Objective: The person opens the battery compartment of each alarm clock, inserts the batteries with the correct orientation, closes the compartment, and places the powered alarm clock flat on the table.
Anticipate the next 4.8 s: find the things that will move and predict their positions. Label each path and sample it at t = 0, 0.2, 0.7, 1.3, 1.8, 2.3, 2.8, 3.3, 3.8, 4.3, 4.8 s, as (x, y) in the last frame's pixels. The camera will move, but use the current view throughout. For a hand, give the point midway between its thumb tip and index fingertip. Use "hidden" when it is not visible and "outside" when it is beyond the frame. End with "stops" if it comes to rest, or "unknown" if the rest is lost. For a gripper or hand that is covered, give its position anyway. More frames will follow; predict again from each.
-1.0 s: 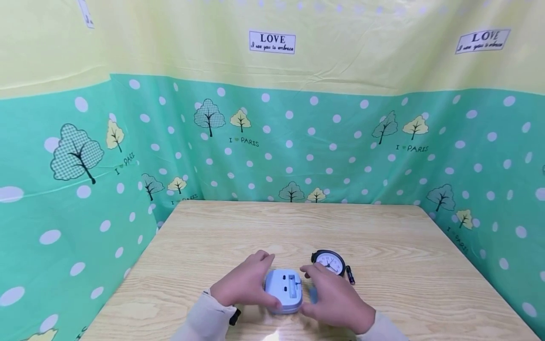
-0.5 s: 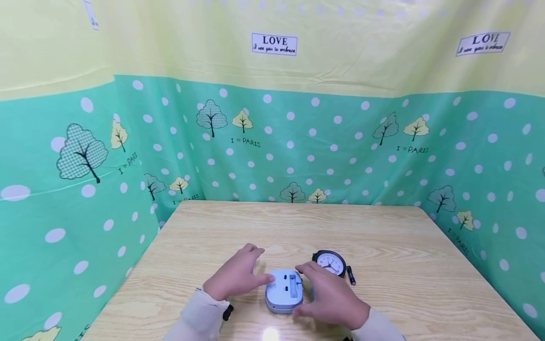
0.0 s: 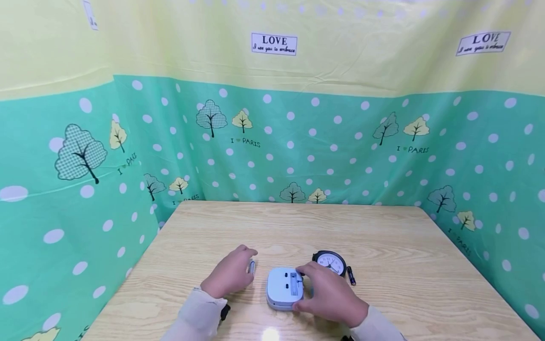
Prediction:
silver battery: (252, 267) (252, 267) (253, 268) (252, 267) (252, 268) (251, 265) (253, 262) (257, 259) (261, 258) (264, 256) (270, 258)
left hand: (250, 266) (250, 269) (251, 271) (250, 273) (250, 274) (250, 267) (253, 264) (258, 263) (263, 260) (266, 258) (273, 260)

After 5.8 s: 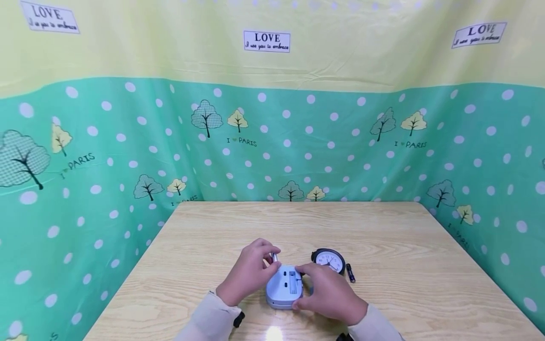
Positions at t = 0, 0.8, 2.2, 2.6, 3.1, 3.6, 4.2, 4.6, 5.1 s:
silver battery: (274, 258) (281, 259) (289, 266) (291, 267) (291, 269) stops
left hand: (278, 261) (286, 263) (291, 268) (293, 270) (294, 272) (296, 274) stops

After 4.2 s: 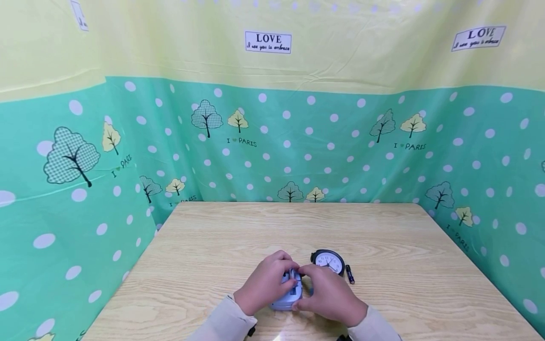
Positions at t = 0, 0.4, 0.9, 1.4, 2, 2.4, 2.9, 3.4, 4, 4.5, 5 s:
left hand: (296, 278) (296, 278) (295, 278) (291, 276) (291, 291) stops

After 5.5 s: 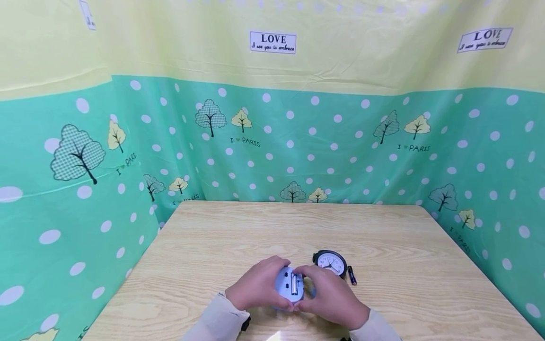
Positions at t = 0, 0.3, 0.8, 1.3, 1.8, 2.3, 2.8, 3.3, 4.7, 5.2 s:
right hand: (289, 290) (290, 291) (291, 292) (289, 292) (289, 292) (289, 293) (293, 291) (302, 299) (307, 305) (305, 296)

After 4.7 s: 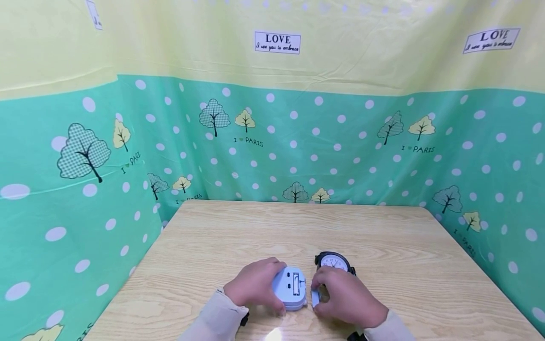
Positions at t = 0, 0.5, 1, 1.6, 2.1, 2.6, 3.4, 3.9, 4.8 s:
light blue battery cover: (315, 297) (312, 289) (307, 287) (302, 286) (298, 285) stops
right hand: (310, 305) (307, 296) (303, 295) (296, 292) (293, 290) (292, 284) (291, 285) (291, 285) (297, 275)

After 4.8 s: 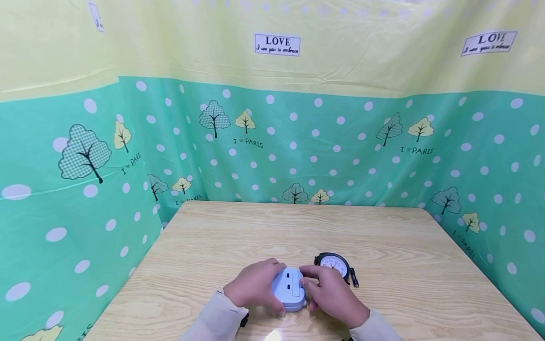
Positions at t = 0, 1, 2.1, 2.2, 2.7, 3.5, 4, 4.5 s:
light blue square alarm clock: (289, 289) (289, 289) (289, 290) (289, 289) (288, 290) (288, 285) (288, 278) (291, 271)
left hand: (283, 294) (283, 294) (283, 294) (282, 294) (281, 296) (280, 292) (281, 277) (288, 269)
right hand: (297, 276) (296, 279) (301, 276) (303, 276) (311, 275) (317, 271) (319, 270) (326, 265)

